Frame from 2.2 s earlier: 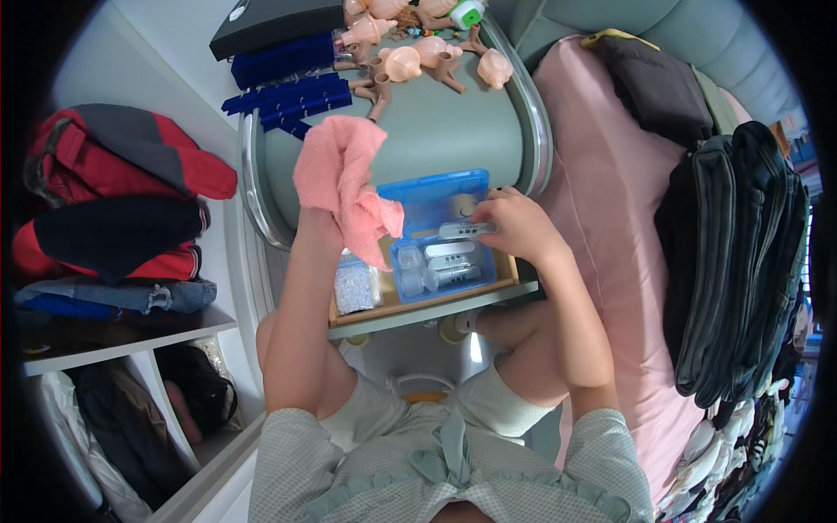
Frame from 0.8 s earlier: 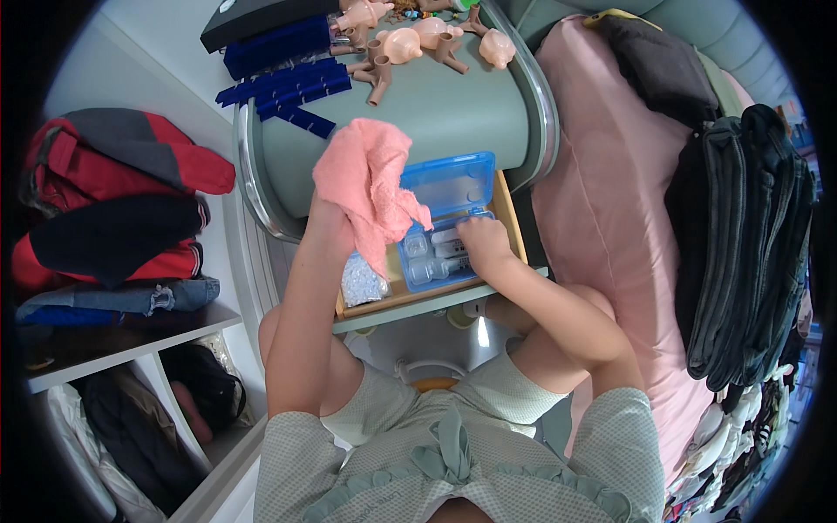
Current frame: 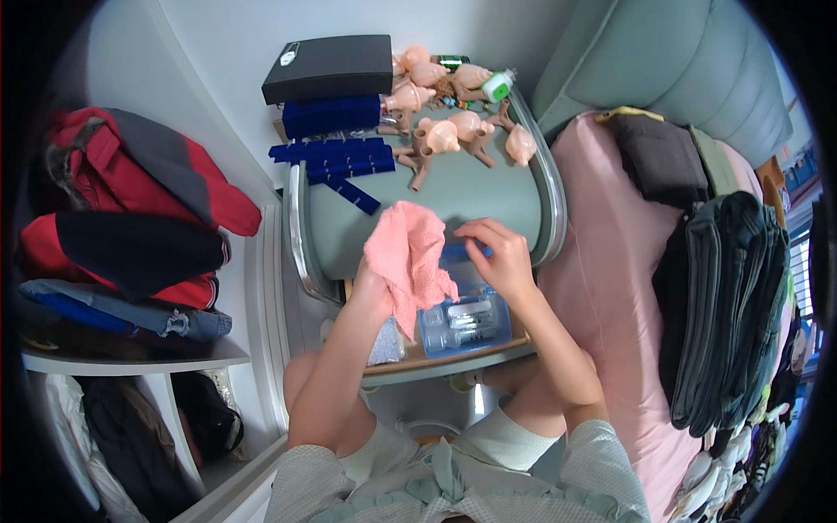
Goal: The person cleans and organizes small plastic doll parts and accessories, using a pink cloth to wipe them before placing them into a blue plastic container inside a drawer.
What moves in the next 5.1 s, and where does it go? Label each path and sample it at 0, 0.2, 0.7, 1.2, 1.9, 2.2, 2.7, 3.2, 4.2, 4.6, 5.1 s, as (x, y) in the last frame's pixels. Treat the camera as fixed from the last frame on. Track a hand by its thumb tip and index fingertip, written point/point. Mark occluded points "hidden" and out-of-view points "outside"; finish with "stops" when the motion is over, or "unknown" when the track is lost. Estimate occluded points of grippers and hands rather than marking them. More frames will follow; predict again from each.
pink cloth: (411, 261) (402, 245) (364, 221) (367, 219) (394, 239) (397, 235) (431, 238) (437, 255) (449, 272) (433, 267) (438, 253)
brown furry keychain with blue star: (446, 93) (446, 93) (446, 93) (443, 92) (450, 93) (466, 96) (479, 238) (461, 270) (492, 250) (476, 253) (496, 236)
left hand: (392, 211)/(425, 223) (386, 194)/(417, 212) (391, 213)/(385, 208) (383, 189)/(387, 193) (397, 202)/(403, 177) (371, 185)/(395, 186) (410, 194)/(442, 200) (442, 224)/(450, 217) (459, 242)/(460, 240) (430, 216)/(440, 226) (420, 207)/(445, 218)
right hand: (471, 240)/(464, 233) (469, 198)/(460, 189) (459, 106)/(455, 100) (450, 118)/(449, 112) (481, 69)/(476, 71) (502, 65)/(493, 70) (470, 195)/(464, 187) (452, 230)/(448, 200) (473, 246)/(469, 227) (462, 243)/(453, 231) (500, 218)/(483, 205)

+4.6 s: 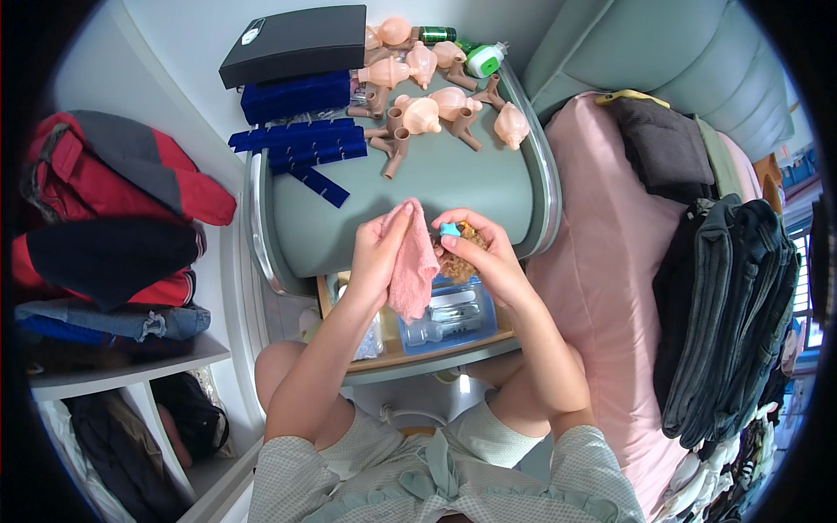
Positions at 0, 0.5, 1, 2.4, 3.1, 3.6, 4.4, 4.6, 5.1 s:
pink cloth: (412, 264) (417, 248) (400, 270) (363, 340) (370, 317) (355, 318) stops
brown furry keychain with blue star: (459, 254) (482, 234) (469, 252) (423, 323) stops
left hand: (408, 208)/(420, 218) (395, 198)/(425, 208) (381, 209)/(417, 227) (410, 333)/(407, 314) (401, 265)/(396, 284) (385, 268)/(373, 283) (370, 136)/(371, 148) (387, 94)/(397, 91) (416, 87)/(408, 78)
right hand: (443, 241)/(433, 227) (487, 213)/(468, 196) (468, 254)/(448, 216) (424, 317)/(429, 299) (434, 308)/(425, 295) (427, 291)/(420, 283) (446, 126)/(434, 119) (441, 81)/(432, 78) (408, 64)/(409, 60)

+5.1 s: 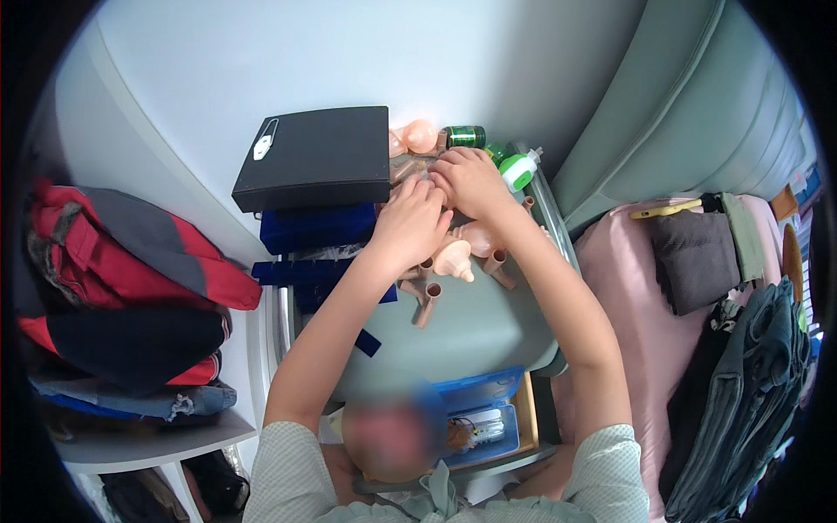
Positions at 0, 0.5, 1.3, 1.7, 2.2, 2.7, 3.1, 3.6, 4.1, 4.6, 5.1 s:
blue plastic lidded container: (476, 421) (476, 421) (476, 421) (476, 421) (476, 421) (476, 421) (476, 421) (476, 421) (476, 421) (472, 424) (475, 444)
small clear bag of white pieces: hidden hidden hidden (453, 174) (515, 268) (505, 399) (495, 423) (481, 433) stops
left hand: (446, 213)/(438, 199) (440, 204)/(439, 194) (441, 212)/(433, 202) (443, 201)/(431, 161) (479, 268)/(495, 256) (486, 381)/(493, 360) (467, 421)/(471, 400) (455, 418)/(456, 409) (459, 420)/(463, 415) (420, 400)/(408, 376) (432, 427)/(422, 413)
right hand: (437, 178)/(437, 170) (437, 183)/(432, 168) (448, 179)/(438, 172) (484, 174)/(476, 160) (536, 275)/(532, 248) (518, 382)/(516, 358) (517, 400)/(508, 390) (500, 417)/(495, 407) (512, 402)/(513, 397) (509, 384)/(527, 353) (517, 411)/(521, 397)

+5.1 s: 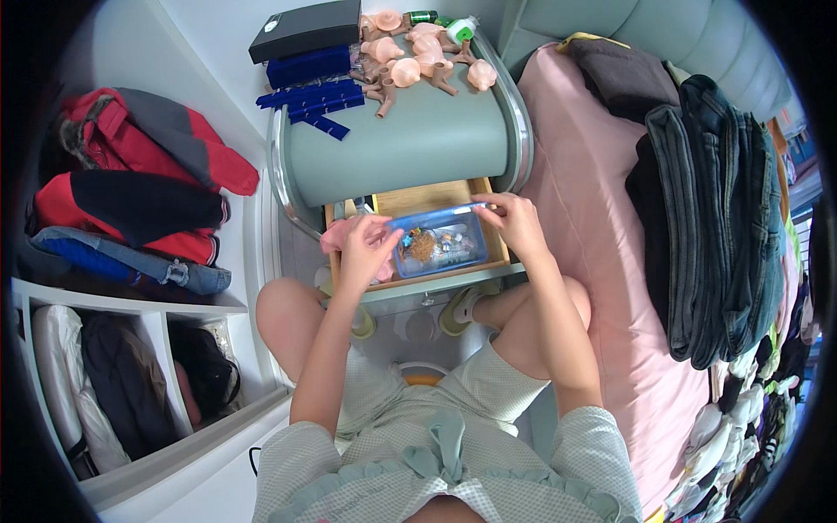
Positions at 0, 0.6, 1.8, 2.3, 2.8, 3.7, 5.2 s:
blue plastic lidded container: (438, 242) (438, 234) (444, 219) (446, 227) (444, 221) (448, 198) (443, 189)
left hand: (398, 234)/(390, 221) (412, 268)/(414, 250) (421, 251)/(439, 235) (423, 262)/(443, 246) (419, 250)/(417, 224) (422, 219)/(407, 200) (410, 211)/(402, 194)
right hand: (477, 208)/(480, 200) (486, 255)/(483, 244) (459, 239)/(452, 215) (462, 250)/(452, 227) (466, 242)/(455, 219) (465, 222)/(469, 210) (450, 220)/(453, 189)

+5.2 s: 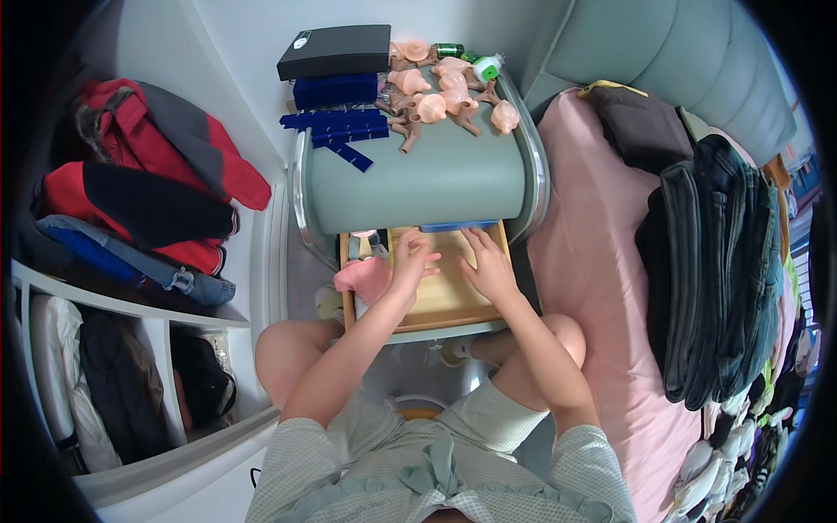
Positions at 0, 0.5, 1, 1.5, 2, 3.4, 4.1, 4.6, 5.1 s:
pink cloth: (365, 278) (383, 292) (379, 290) (358, 273) (359, 272) (448, 134) (442, 139) stops
small white bottle: hidden hidden hidden hidden hidden (412, 246) (412, 246) (409, 253) (396, 257)
left hand: (424, 247)/(416, 229) (387, 248)/(391, 236) (375, 259)/(376, 241) (329, 170)/(327, 156) (349, 201)/(352, 194) (435, 165)/(453, 139) (412, 209)/(415, 185) (405, 296)/(398, 272) (400, 302)/(391, 273)
right hand: (461, 259)/(467, 229) (426, 274)/(419, 257) (398, 264)/(393, 248) (365, 172)/(361, 164) (357, 276)/(362, 266) (485, 155)/(485, 137) (462, 211)/(451, 198) (416, 265)/(418, 245) (405, 265)/(403, 248)

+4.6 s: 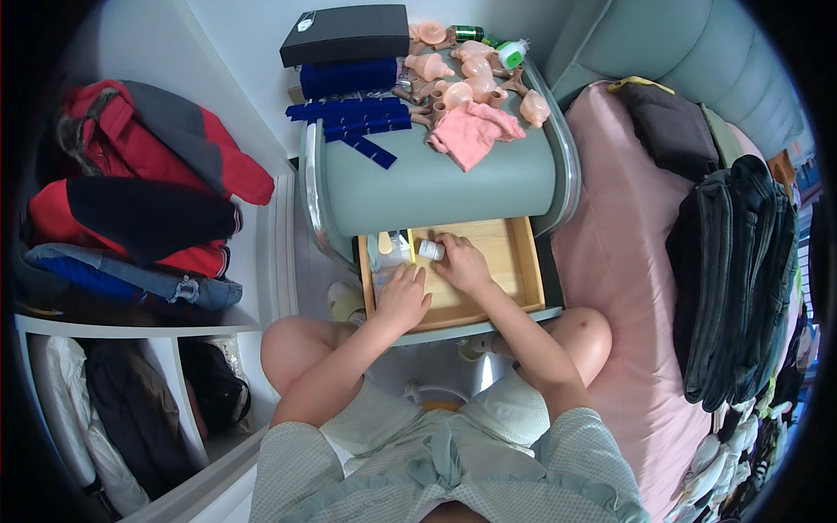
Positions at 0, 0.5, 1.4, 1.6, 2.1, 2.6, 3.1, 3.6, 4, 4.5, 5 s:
narrow blue velvet strip: (370, 150) (370, 150) (370, 150) (370, 150) (370, 150) (370, 150) (370, 150) (370, 150) (372, 156) (359, 161) (346, 181)
left hand: (429, 296)/(420, 270) (423, 302)/(412, 272) (426, 230)/(430, 223) (424, 229)/(428, 223) (427, 226)/(434, 227) (435, 227)/(434, 215) (435, 226)/(434, 213) (365, 174)/(361, 161) (370, 180)/(364, 163) (371, 184)/(355, 155) (352, 209)/(341, 178)
right hand: (439, 262)/(440, 241) (428, 264)/(426, 245) (428, 238)/(428, 223) (422, 237)/(418, 222) (428, 242)/(422, 224) (442, 243)/(438, 223) (441, 217)/(442, 210) (384, 175)/(391, 152) (384, 172)/(390, 154) (381, 178)/(384, 175) (361, 205)/(359, 203)

